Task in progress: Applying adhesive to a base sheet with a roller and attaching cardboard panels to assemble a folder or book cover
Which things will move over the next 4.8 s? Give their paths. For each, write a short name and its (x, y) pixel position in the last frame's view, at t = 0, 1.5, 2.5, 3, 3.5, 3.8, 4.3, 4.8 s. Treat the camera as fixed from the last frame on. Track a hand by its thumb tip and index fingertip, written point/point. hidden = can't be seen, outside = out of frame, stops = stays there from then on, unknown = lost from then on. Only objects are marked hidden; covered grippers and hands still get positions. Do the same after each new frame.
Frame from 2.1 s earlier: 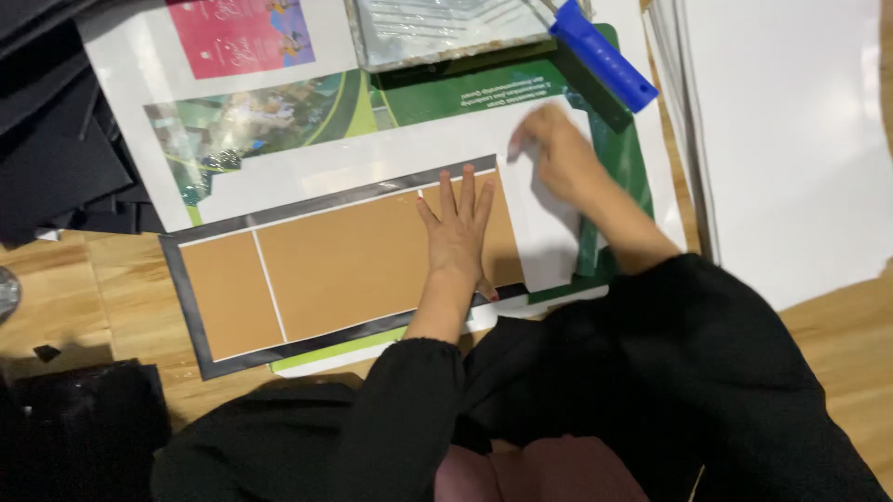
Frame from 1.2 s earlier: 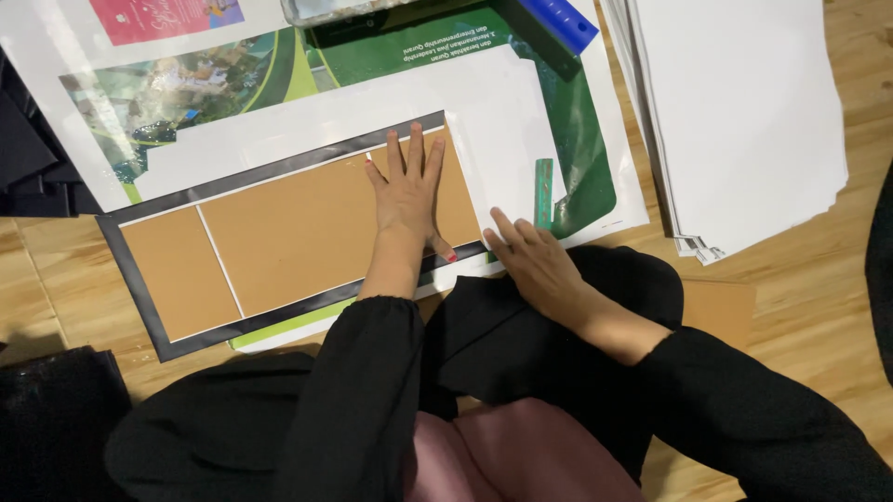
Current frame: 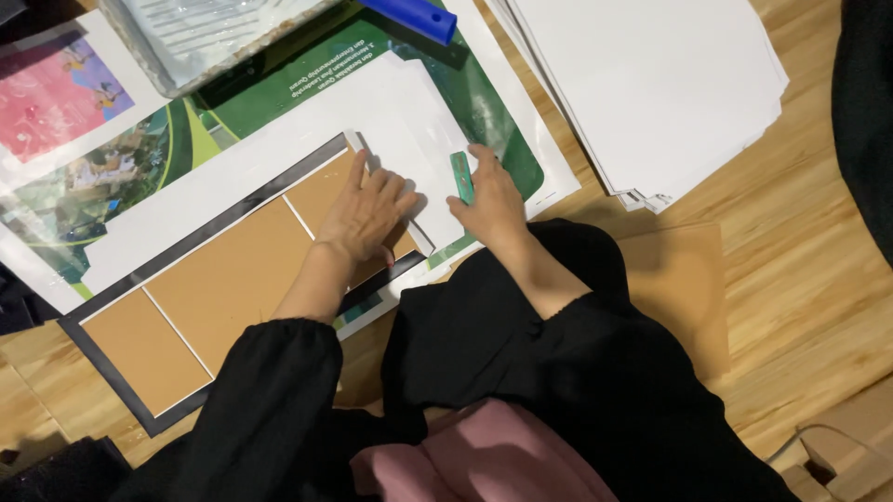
black-edged cover with brown cardboard panels: (251, 279) (239, 310) (239, 309) (236, 314) (242, 305) (242, 305) (237, 311) (248, 289)
small green flat creasing tool: (463, 180) (463, 184) (398, 221) (426, 255) (335, 157) (368, 206) (412, 260) (416, 204)
left hand: (386, 263)/(405, 201) (382, 261)/(344, 182) (368, 272)/(344, 186) (365, 275)/(343, 188) (369, 269)/(343, 187) (372, 264)/(329, 194) (369, 270)/(322, 183) (250, 296)/(192, 258)
right hand: (450, 201)/(469, 151) (506, 196)/(517, 192) (416, 234)/(397, 215) (430, 262)/(418, 250) (348, 170)/(334, 154) (383, 222)/(368, 204) (427, 275)/(412, 258) (423, 227)/(426, 182)

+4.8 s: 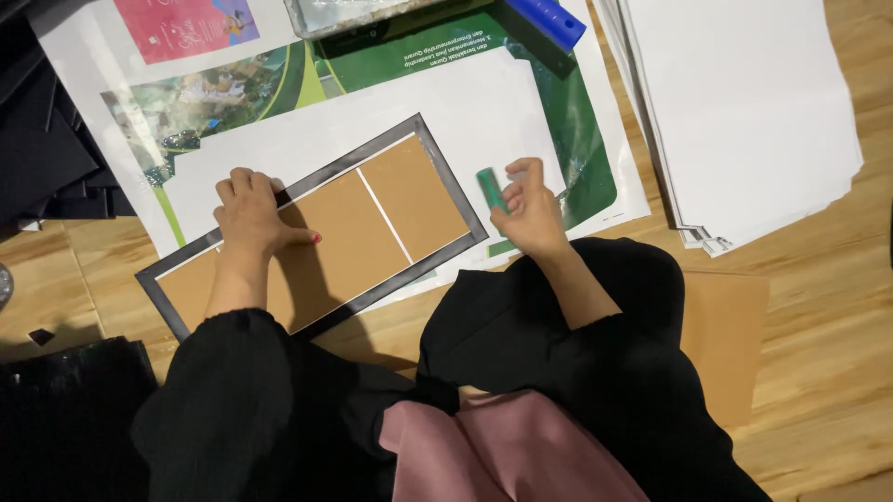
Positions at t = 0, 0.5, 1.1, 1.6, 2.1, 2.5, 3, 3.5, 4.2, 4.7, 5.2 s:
black-edged cover with brown cardboard panels: (314, 234) (269, 202) (310, 160) (303, 163) (314, 167) (314, 165) (316, 167) (316, 166) (319, 170) (321, 174) (301, 204)
small green flat creasing tool: (493, 192) (489, 234) (468, 157) (421, 173) (407, 142) (418, 181) (404, 171) (380, 146) (490, 206) (468, 221) (516, 187)
left hand: (315, 241)/(272, 192) (304, 186)/(305, 127) (413, 226)/(394, 156) (405, 234)/(389, 145) (413, 248)/(352, 153) (411, 249)/(352, 155) (408, 251)/(350, 159) (404, 251)/(349, 164) (386, 239)/(307, 216) (313, 243)/(323, 242) (247, 271)/(246, 260)
right hand: (499, 214)/(512, 173) (485, 227)/(482, 204) (473, 171)/(466, 143) (438, 187)/(424, 171) (407, 162)/(403, 134) (421, 194)/(414, 171) (408, 187)/(401, 164) (384, 160)/(377, 137) (486, 213)/(500, 184) (464, 232)/(471, 205) (511, 198)/(543, 168)

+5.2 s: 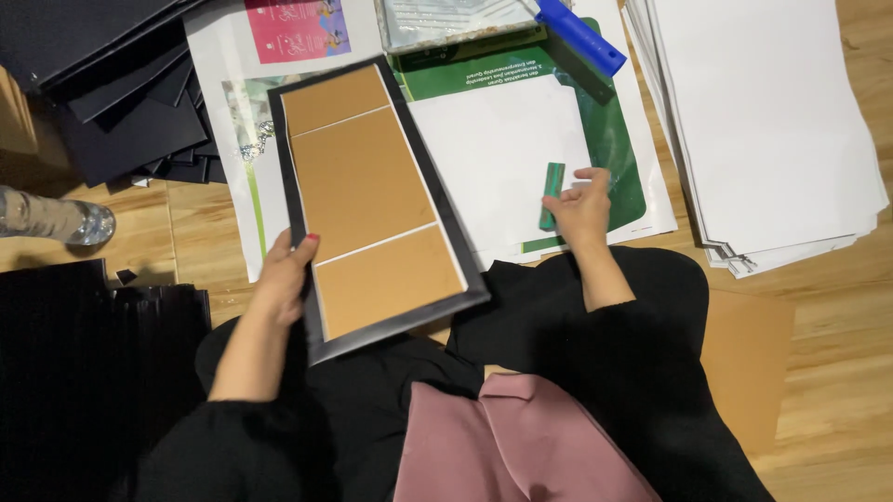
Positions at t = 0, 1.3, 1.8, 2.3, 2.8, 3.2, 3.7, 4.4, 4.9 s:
black-edged cover with brown cardboard panels: (366, 184) (392, 177) (382, 191) (379, 194) (379, 197) (362, 199) (362, 197) (368, 195) (363, 205)
small green flat creasing tool: (553, 195) (481, 187) (429, 234) (434, 237) (530, 180) (505, 270) (408, 133) (464, 178) (402, 167)
left hand: (312, 233)/(311, 227) (383, 249)/(376, 212) (407, 240)/(397, 202) (404, 243)/(397, 204) (402, 251)/(396, 215) (408, 229)/(369, 186) (411, 255)/(378, 195) stops
right hand: (548, 202)/(579, 178) (482, 202)/(487, 164) (442, 255)/(421, 233) (445, 255)/(427, 238) (529, 191)/(543, 163) (501, 280)/(511, 246) (427, 144)/(408, 132) (474, 195)/(465, 169) (423, 183)/(406, 167)

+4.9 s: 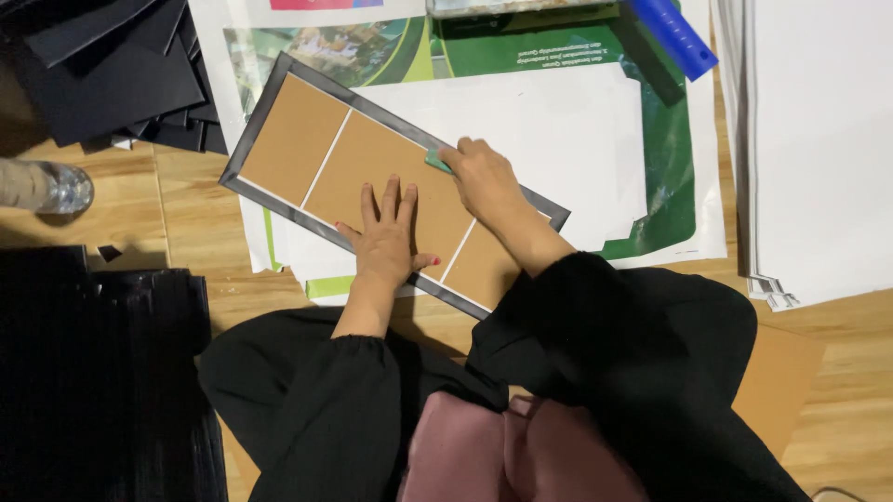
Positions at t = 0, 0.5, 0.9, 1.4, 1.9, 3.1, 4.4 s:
black-edged cover with brown cardboard panels: (391, 199) (392, 194) (400, 198) (403, 209) (330, 207) (377, 202) (359, 204)
small green flat creasing tool: (441, 162) (467, 173) (616, 191) (642, 203) (642, 203) (626, 195) (519, 189)
left hand: (435, 263)/(414, 190) (435, 269)/(417, 195) (423, 220)/(418, 154) (395, 175)/(425, 134) (347, 211)/(340, 190) (500, 221)/(509, 153) (532, 243)/(509, 157)
right hand: (460, 178)/(442, 157) (482, 192)/(473, 171) (605, 205)/(637, 164) (547, 219)/(547, 204) (566, 278)/(536, 253) (610, 202)/(645, 172) (520, 200)/(524, 185)

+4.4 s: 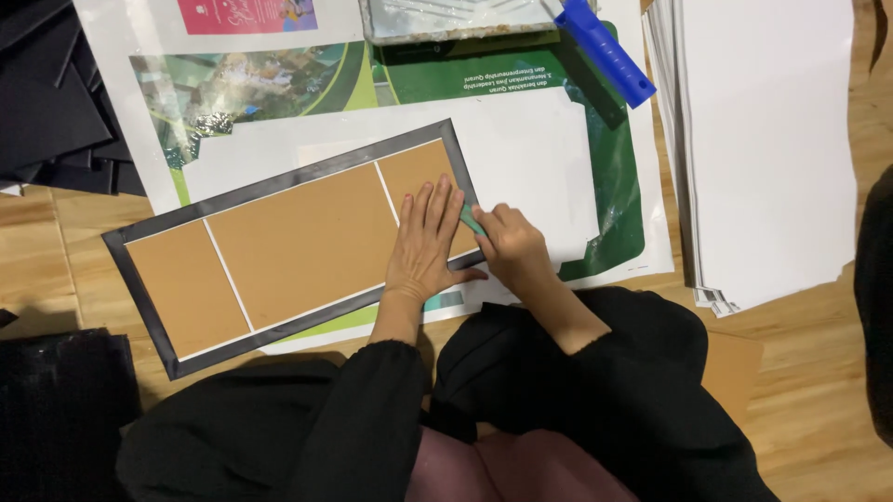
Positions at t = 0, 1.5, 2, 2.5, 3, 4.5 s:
black-edged cover with brown cardboard panels: (303, 247) (308, 246) (297, 245) (261, 262) (206, 88) (332, 229)
small green flat creasing tool: (473, 220) (477, 228) (568, 235) (582, 251) (600, 271) (492, 140)
left hand: (490, 274)/(461, 190) (491, 276)/(450, 185) (454, 247)/(499, 208) (438, 197)/(451, 197) (82, 141)/outside (460, 265)/(428, 212)
right hand: (475, 232)/(478, 215) (479, 240)/(487, 231) (561, 242)/(598, 204) (592, 205)/(616, 190) (639, 207)/(567, 199) (495, 162)/(498, 132)

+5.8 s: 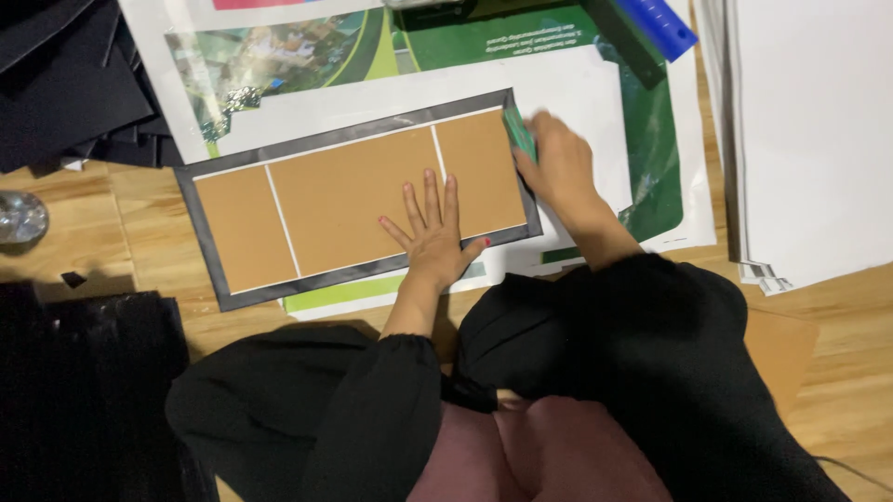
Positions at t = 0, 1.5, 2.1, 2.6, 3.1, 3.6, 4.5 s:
black-edged cover with brown cardboard panels: (363, 199) outside outside outside hidden hidden hidden
small green flat creasing tool: (520, 135) (613, 195) (613, 195) (613, 195) (613, 195) (613, 195) (677, 172)
right hand: (517, 155)/(531, 130) (640, 145)/(669, 115) (639, 174)/(658, 149) (619, 217)/(637, 184) (627, 230)/(658, 199) (612, 227)/(641, 204) (667, 188)/(731, 175)

